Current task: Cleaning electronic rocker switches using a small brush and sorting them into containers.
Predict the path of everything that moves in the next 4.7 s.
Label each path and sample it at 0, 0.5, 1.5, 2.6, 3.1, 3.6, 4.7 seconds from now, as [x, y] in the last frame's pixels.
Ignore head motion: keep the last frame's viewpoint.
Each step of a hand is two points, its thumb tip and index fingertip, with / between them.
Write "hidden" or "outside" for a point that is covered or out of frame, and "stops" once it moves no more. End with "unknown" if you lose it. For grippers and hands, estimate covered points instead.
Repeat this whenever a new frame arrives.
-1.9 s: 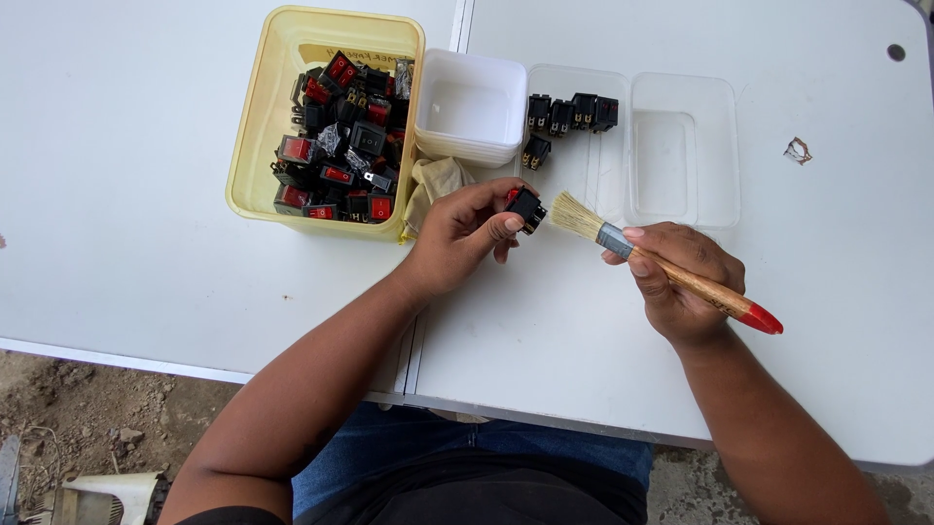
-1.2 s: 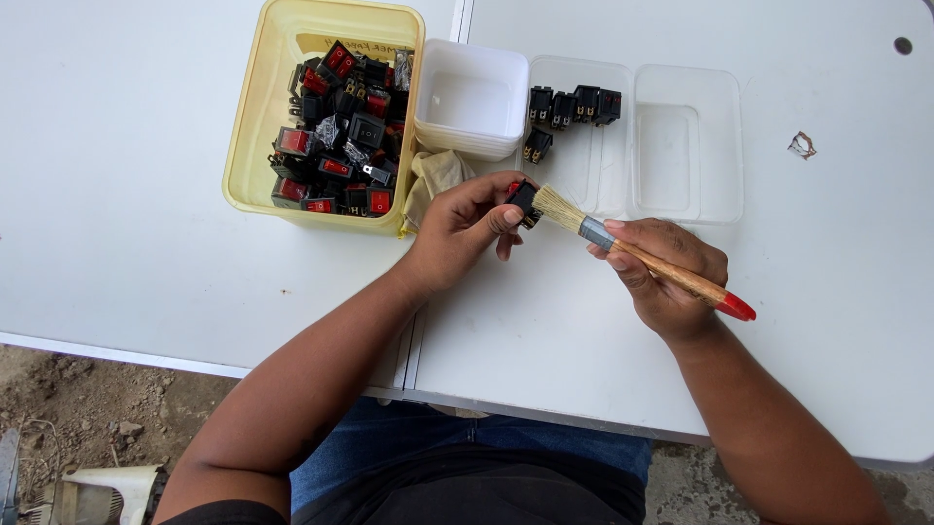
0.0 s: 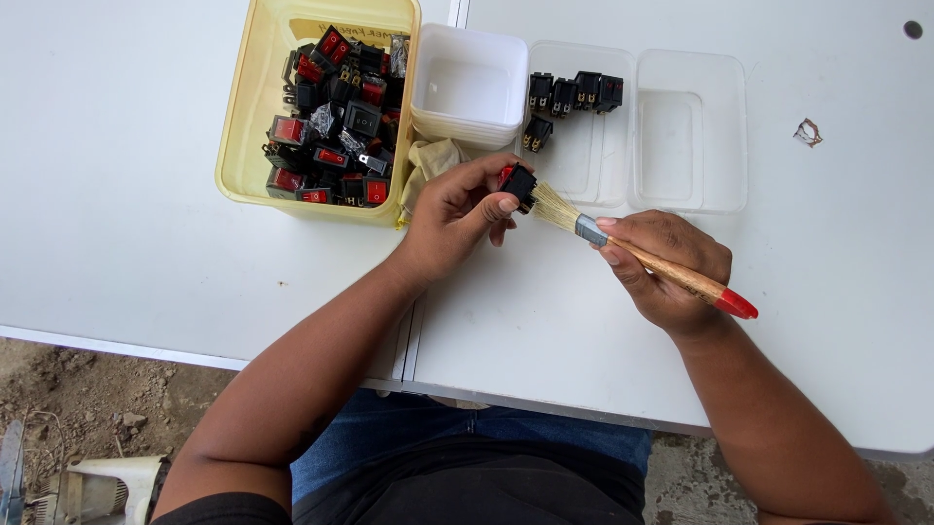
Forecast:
wooden paintbrush with red tip: [642, 255] [639, 258] [647, 267] [651, 293] [642, 287] [630, 284] [639, 281]
black and red rocker switch: [517, 187] [519, 187] [530, 219] [527, 194] [531, 203] [529, 199] [516, 181]
left hand: [516, 196]/[524, 161] [520, 200]/[524, 161] [537, 243]/[547, 190] [526, 211]/[534, 164] [538, 224]/[541, 176] [532, 213]/[538, 170] [499, 173]/[526, 160]
right hand: [612, 245]/[608, 227] [609, 246]/[612, 233] [612, 250]/[605, 243] [624, 281]/[618, 261] [605, 276]/[599, 258] [601, 271]/[594, 268] [612, 268]/[608, 262]

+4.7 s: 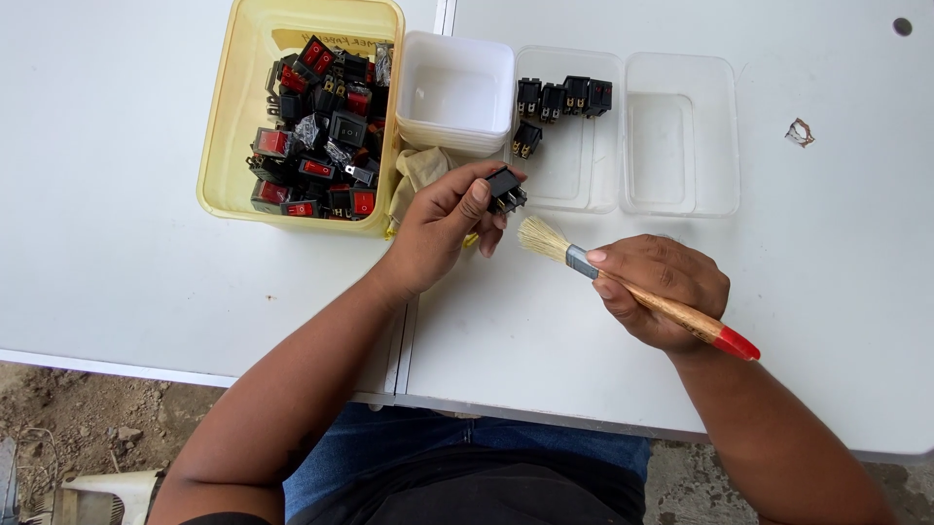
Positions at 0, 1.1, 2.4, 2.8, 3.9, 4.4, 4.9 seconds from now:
wooden paintbrush with red tip: [632, 290] [640, 284] [597, 274] [570, 299] [619, 263] [631, 246] [623, 241]
black and red rocker switch: [505, 190] [517, 209] [497, 191] [499, 191] [506, 193] stops
left hand: [487, 182]/[515, 168] [501, 205]/[524, 227] [491, 191]/[495, 212] [491, 187]/[494, 208] [499, 189]/[499, 213] [497, 185]/[499, 213] [497, 181]/[498, 211]
right hand: [604, 277]/[600, 270] [615, 290]/[628, 265] [572, 271]/[561, 252] [563, 310]/[537, 317] [612, 283]/[602, 272] [625, 252]/[611, 246] [623, 249]/[609, 243]

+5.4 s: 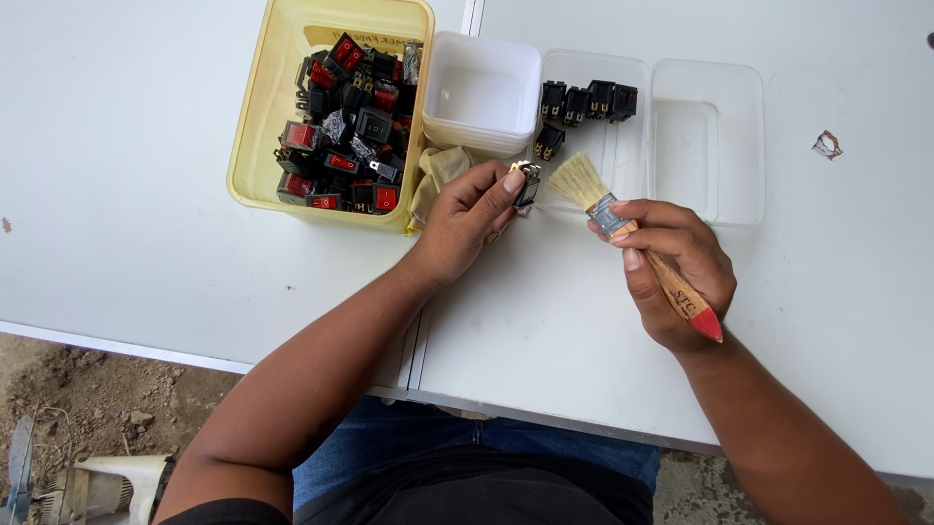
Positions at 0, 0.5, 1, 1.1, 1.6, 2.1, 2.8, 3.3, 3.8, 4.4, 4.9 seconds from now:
wooden paintbrush with red tip: [639, 248] [652, 244] [651, 240] [654, 238] [660, 251] [733, 203] [661, 209] [678, 209] [672, 231] [679, 215] [672, 276]
black and red rocker switch: [524, 184] [553, 132] [544, 147] [541, 152] [556, 147] [565, 182] [596, 280] [574, 179] [578, 201] [580, 198] [564, 161]
left hand: [516, 172]/[517, 204] [544, 120]/[537, 153] [543, 148]/[530, 156] [541, 156]/[529, 162] [550, 143]/[546, 173] [575, 204]/[546, 192] [602, 308]/[584, 260] [577, 196]/[563, 183] [585, 219]/[564, 200] [585, 216]/[562, 204] [553, 157]/[545, 188]
right hand: [631, 253]/[619, 246] [637, 246]/[636, 233] [638, 243]/[634, 230] [640, 243]/[635, 230] [648, 261]/[642, 244] [723, 194]/[711, 174] [622, 224]/[636, 187] [639, 228]/[642, 192] [644, 234]/[645, 229] [637, 239]/[646, 210] [662, 316]/[662, 265]

